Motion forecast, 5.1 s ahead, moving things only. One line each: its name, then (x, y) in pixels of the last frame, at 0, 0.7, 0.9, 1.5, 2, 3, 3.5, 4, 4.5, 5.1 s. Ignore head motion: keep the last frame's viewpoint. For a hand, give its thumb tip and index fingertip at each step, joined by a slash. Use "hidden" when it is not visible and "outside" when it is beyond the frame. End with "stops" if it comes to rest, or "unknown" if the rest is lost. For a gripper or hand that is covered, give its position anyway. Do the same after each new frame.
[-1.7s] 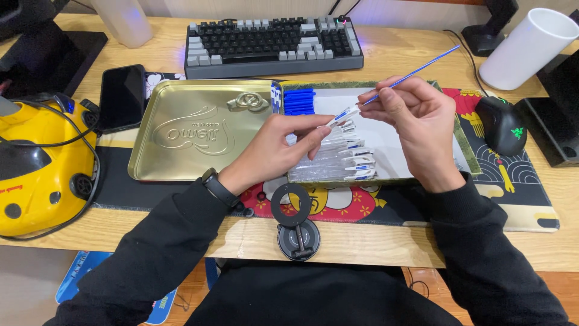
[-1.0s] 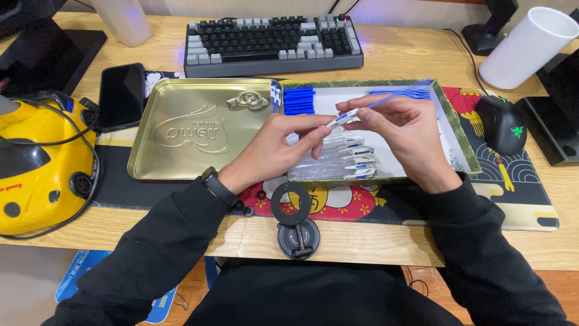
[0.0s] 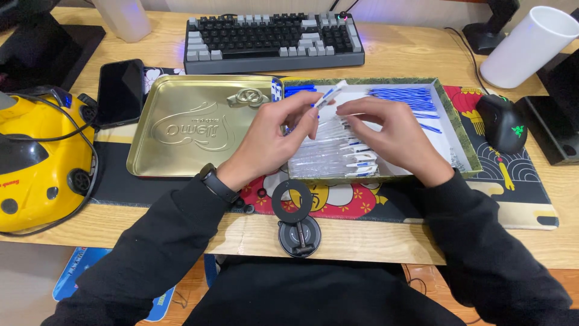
clear pen barrel with white clip: (318, 104) (310, 104) (311, 104) (308, 104) (311, 97) (303, 118) stops
short blue pen plunger: hidden hidden hidden hidden (351, 94) (349, 107) (346, 107) (345, 112) stops
left hand: (315, 111)/(333, 102) (308, 109)/(329, 90) (307, 110)/(327, 91) (307, 107)/(322, 93) (310, 105)/(324, 84) (320, 117)/(328, 108) (319, 116)/(328, 108) (320, 116)/(328, 107) (319, 118)/(330, 111) (320, 119)/(331, 112)
right hand: (347, 121)/(335, 113) (314, 113)/(306, 108) (314, 111)/(306, 106) (313, 102)/(306, 99) (343, 97)/(339, 97) (336, 108)/(330, 111) (336, 103)/(327, 108) (333, 110)/(328, 118) stops

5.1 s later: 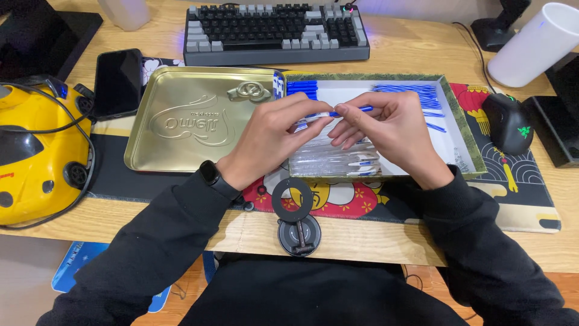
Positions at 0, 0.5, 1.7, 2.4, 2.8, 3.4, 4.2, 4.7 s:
clear pen barrel with white clip: (308, 119) (304, 118) (307, 122) (305, 124) (324, 110) (327, 111) (259, 74) (255, 95)
short blue pen plunger: (352, 111) (350, 111) (341, 116) (334, 118) (353, 103) hidden hidden hidden
left hand: (326, 117)/(337, 111) (323, 117)/(333, 111) (324, 122)/(335, 114) (331, 126)/(333, 106) (324, 111)/(332, 106) (324, 113)/(338, 105) (257, 80)/(258, 82) (250, 105)/(243, 110)
right hand: (339, 110)/(333, 116) (337, 109)/(331, 117) (349, 111)/(342, 114) (338, 118)/(326, 120) (362, 98)/(342, 100) (355, 107)/(344, 104) (369, 95)/(356, 103) (370, 104)/(359, 108)

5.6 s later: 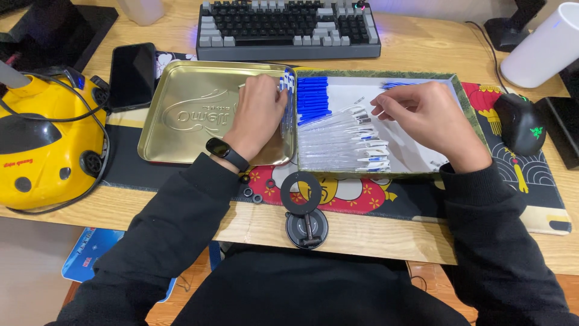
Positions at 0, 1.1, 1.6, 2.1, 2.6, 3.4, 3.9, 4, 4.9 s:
clear pen barrel with white clip: hidden hidden hidden hidden (328, 117) (331, 118) (337, 113) (343, 109) (348, 105)
left hand: (281, 91)/(275, 106) (305, 90)/(295, 103) (306, 88)/(295, 96) (305, 87)/(293, 86) (304, 88)/(292, 88) (315, 99)/(319, 94) (332, 111)/(333, 103) (334, 113)/(334, 106) (334, 116)/(337, 106)
right hand: (382, 102)/(373, 106) (381, 108)/(372, 110) (369, 112)/(357, 111) (362, 112)/(351, 111) (360, 112)/(348, 116) (355, 119)/(348, 115) (363, 103)/(360, 102) (366, 96)/(365, 95) (434, 108)/(425, 99)

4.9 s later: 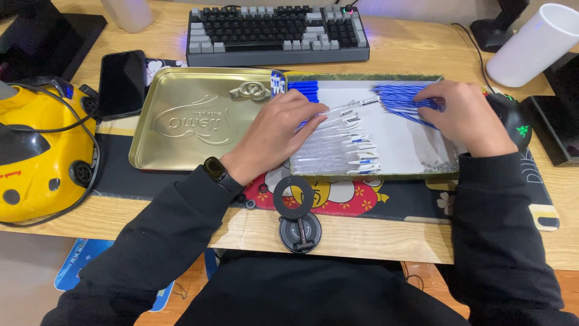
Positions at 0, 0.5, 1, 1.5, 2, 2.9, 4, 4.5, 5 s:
right hand: (423, 110)/(415, 101) (429, 108)/(416, 99) (432, 150)/(422, 143) (432, 163)/(432, 167) (441, 166)/(438, 170) (382, 92)/(376, 90) (386, 99)/(375, 95) (366, 112)/(357, 98) (416, 107)/(411, 101)

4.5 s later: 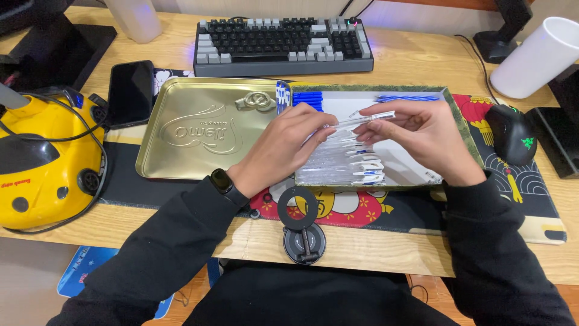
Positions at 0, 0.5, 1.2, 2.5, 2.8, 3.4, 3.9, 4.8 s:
clear pen barrel with white clip: (351, 122) (348, 121) (348, 121) (345, 115) (344, 116) (344, 115) stops
thin blue ink refill: hidden hidden (426, 112) (431, 75) (402, 87) (416, 113) (430, 93) (429, 87)
left hand: (329, 130)/(340, 125) (330, 134)/(332, 123) (329, 133)/(332, 124) (327, 128)/(331, 120) (326, 127)/(330, 119) stops
right hand: (371, 126)/(361, 111) (420, 120)/(415, 113) (424, 109)/(422, 108) (427, 90)/(428, 53) (428, 89)/(402, 89) (409, 94)/(409, 125) (434, 73)/(398, 106) (399, 94)/(394, 93)

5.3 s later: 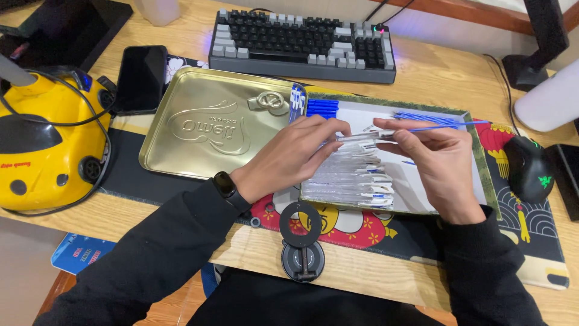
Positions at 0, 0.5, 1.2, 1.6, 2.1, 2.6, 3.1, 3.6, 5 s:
clear pen barrel with white clip: (353, 139) (355, 135) (356, 135) (354, 134) (354, 133) (360, 139) (361, 140) (361, 140) (337, 146)
thin blue ink refill: (440, 127) (349, 138) (351, 137) (349, 136) (347, 133) (355, 140) (355, 141) (355, 142) hidden
short blue pen plunger: hidden hidden hidden hidden (350, 113) (440, 154) (428, 165) (419, 139) (394, 137)
left hand: (339, 145)/(346, 136) (342, 147)/(346, 137) (343, 144)/(354, 134) (339, 143)/(351, 135) (335, 137)/(347, 128) (348, 148)/(352, 138) (348, 148)/(353, 138) (347, 149)/(354, 139) (353, 148)/(365, 132)
right hand: (396, 131)/(385, 129) (356, 140)/(344, 117) (339, 124)/(335, 118) (335, 126)/(335, 124) (364, 116)/(361, 106) (454, 155)/(448, 152) (423, 174)/(421, 173) (408, 147)/(400, 138) (395, 140)/(374, 133)

